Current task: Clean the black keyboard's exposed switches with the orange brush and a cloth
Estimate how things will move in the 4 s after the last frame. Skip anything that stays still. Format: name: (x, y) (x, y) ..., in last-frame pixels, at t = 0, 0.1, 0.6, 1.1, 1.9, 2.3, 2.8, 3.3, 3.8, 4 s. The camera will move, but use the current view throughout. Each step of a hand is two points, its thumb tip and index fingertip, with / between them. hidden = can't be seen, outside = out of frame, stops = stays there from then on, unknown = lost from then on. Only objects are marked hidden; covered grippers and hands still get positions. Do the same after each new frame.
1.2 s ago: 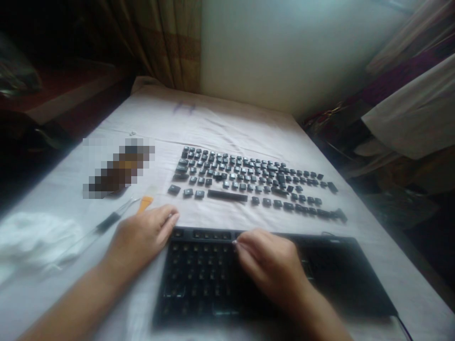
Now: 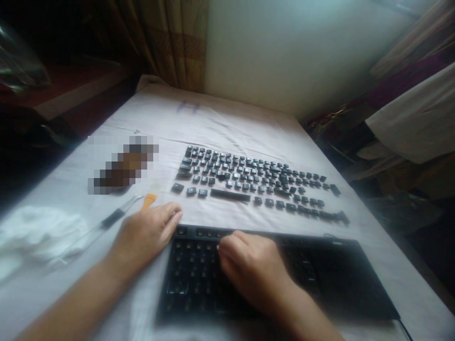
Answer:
small cotton swab: (218, 246) (218, 246) (220, 246) (221, 246) hidden hidden (209, 247) (209, 246) (210, 245) (203, 247)
right hand: (231, 246)/(227, 259) (231, 244)/(227, 258) (230, 244)/(228, 257) (231, 244)/(228, 253) (221, 244)/(219, 258) (221, 247)/(218, 261) (221, 248)/(218, 260) (221, 246)/(217, 259) (220, 244)/(217, 254) (214, 246)/(211, 256)

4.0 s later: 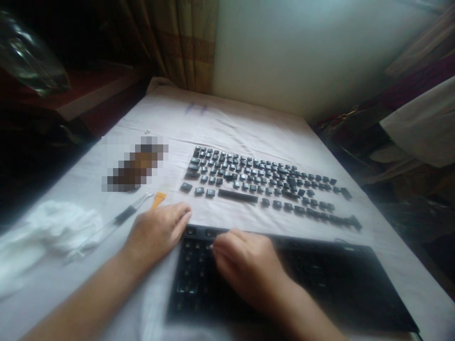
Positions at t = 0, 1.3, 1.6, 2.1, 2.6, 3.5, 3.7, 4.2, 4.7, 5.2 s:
small cotton swab: (212, 246) hidden hidden (208, 246) (204, 245) (197, 244) (200, 243) (208, 240) (188, 243) (206, 238)
right hand: (222, 245)/(219, 255) (219, 246)/(216, 256) (218, 243)/(216, 254) (218, 245)/(215, 255) (210, 243)/(207, 254) (208, 243)/(206, 255) (208, 243)/(206, 254) (216, 240)/(213, 247) (196, 241)/(198, 252) (196, 240)/(197, 251)

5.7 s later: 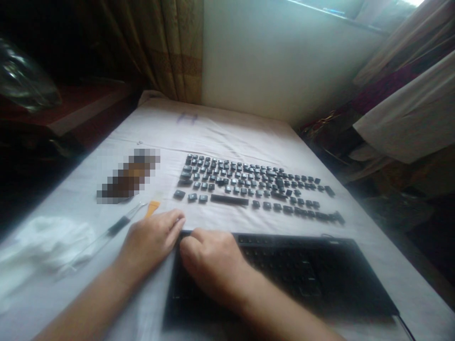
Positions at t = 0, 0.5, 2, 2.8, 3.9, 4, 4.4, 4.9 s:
small cotton swab: (217, 236) (236, 229) (326, 239) (329, 239) (347, 238) (352, 238) (357, 238) (364, 238)
left hand: (180, 220)/(180, 220) (181, 220)/(181, 221) (200, 229)/(203, 226) (221, 245)/(227, 242) (251, 248)/(255, 243) (254, 249)/(260, 243) (264, 251)/(270, 243) (276, 252)/(280, 243)
right hand: (190, 245)/(189, 255) (241, 227)/(237, 232) (331, 244)/(323, 241) (334, 244)/(326, 241) (354, 242)/(347, 239) (357, 241)/(350, 238) (362, 242)/(354, 238) (366, 240)/(360, 240)

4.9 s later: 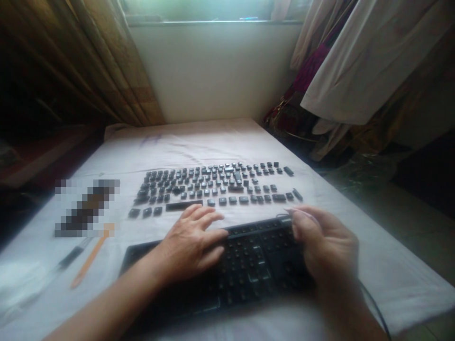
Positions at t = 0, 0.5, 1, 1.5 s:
small cotton swab: (291, 211) (297, 208) (298, 209) (301, 206)
left hand: (220, 246)/(227, 237) (230, 246)/(234, 236) (240, 246)/(244, 234) (249, 246)/(250, 233)
right hand: (291, 213)/(290, 214) (299, 209)/(298, 209) (300, 210)/(298, 210) (307, 207)/(302, 207)

